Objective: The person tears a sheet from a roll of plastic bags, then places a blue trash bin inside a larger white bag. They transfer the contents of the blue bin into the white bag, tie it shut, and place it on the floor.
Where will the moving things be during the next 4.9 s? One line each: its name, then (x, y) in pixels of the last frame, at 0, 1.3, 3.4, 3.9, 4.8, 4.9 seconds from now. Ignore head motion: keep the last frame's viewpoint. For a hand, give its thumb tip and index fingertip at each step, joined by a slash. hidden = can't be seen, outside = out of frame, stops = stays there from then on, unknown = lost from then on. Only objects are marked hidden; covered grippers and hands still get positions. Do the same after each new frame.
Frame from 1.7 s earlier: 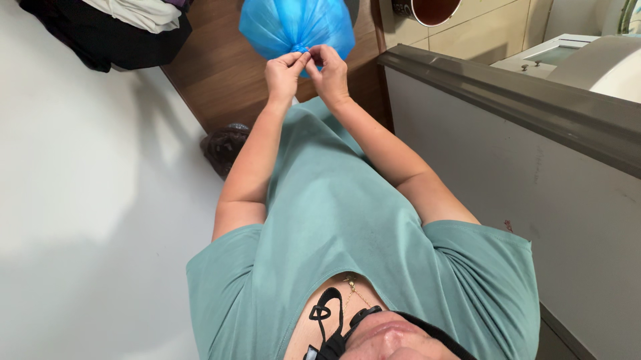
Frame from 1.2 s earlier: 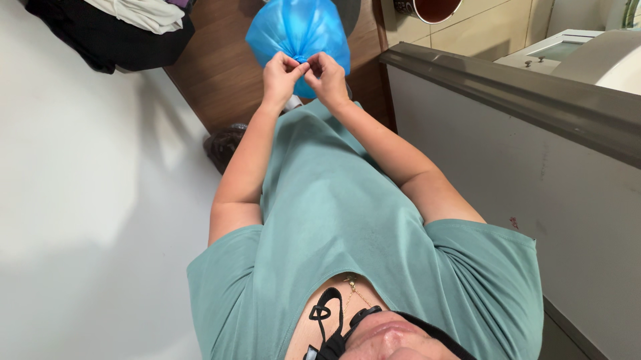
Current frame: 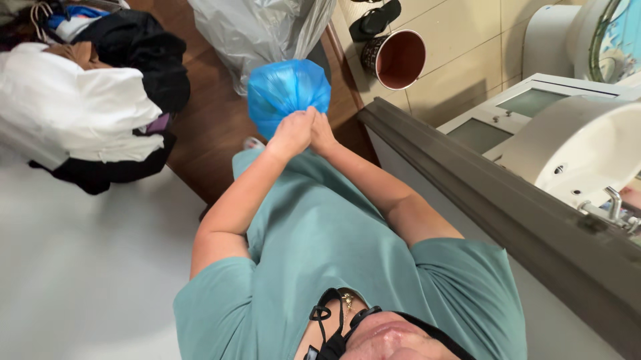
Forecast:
small blue trash bag: (288, 95) (362, 102) hidden hidden hidden outside
large white plastic bag: (260, 32) (243, 2) (167, 41) outside outside outside
left hand: (306, 124)/(308, 118) (271, 65)/(273, 62) unknown
right hand: (296, 127)/(296, 119) (368, 116)/(370, 114) (187, 83)/(177, 53) outside outside outside

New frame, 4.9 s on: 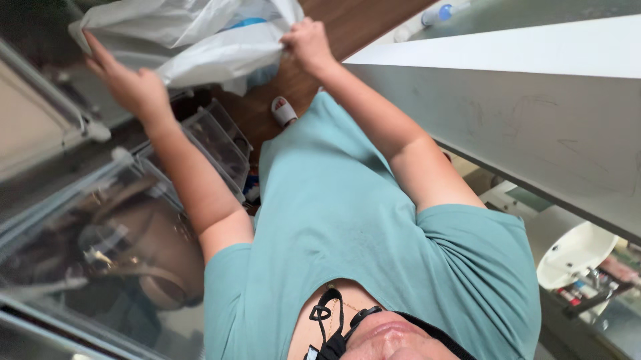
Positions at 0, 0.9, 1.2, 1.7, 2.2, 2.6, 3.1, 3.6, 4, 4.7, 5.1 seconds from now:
small blue trash bag: (255, 45) (235, 18) hidden hidden hidden hidden hidden hidden hidden hidden hidden
large white plastic bag: (195, 42) (164, 27) (188, 37) (179, 26) (179, 26) (179, 26) (179, 26) hidden hidden hidden hidden
left hand: (137, 76)/(87, 40) (89, 70)/(29, 18) (138, 69)/(96, 27) (152, 49)/(115, 25) (207, 49)/(199, 45) (254, 0)/outside outside outside outside unknown
right hand: (289, 48)/(282, 44) (250, 99)/(247, 93) (285, 88)/(274, 79) (300, 63)/(307, 59) (311, 11)/(318, 11) outside outside outside outside unknown

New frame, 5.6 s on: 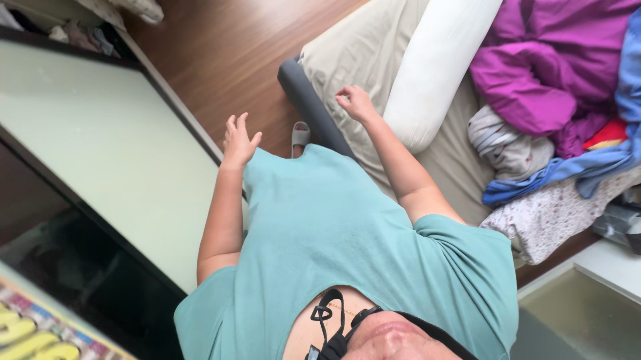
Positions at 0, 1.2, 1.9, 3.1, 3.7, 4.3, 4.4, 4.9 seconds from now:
left hand: (260, 134)/(244, 113) outside outside outside outside outside outside outside
right hand: (337, 99)/(338, 95) outside outside outside outside outside outside outside

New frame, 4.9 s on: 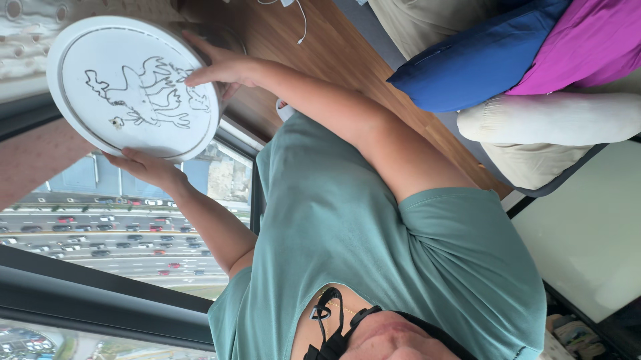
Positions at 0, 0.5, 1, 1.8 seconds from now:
tall clear toy container with white lid: (145, 85) (161, 81) stops
left hand: (125, 152)/(105, 146) (162, 107)/(106, 109) (319, 2)/outside outside
right hand: (187, 84)/(187, 33) (299, 73)/(298, 37) (456, 53)/(442, 58) (493, 27)/(481, 30)

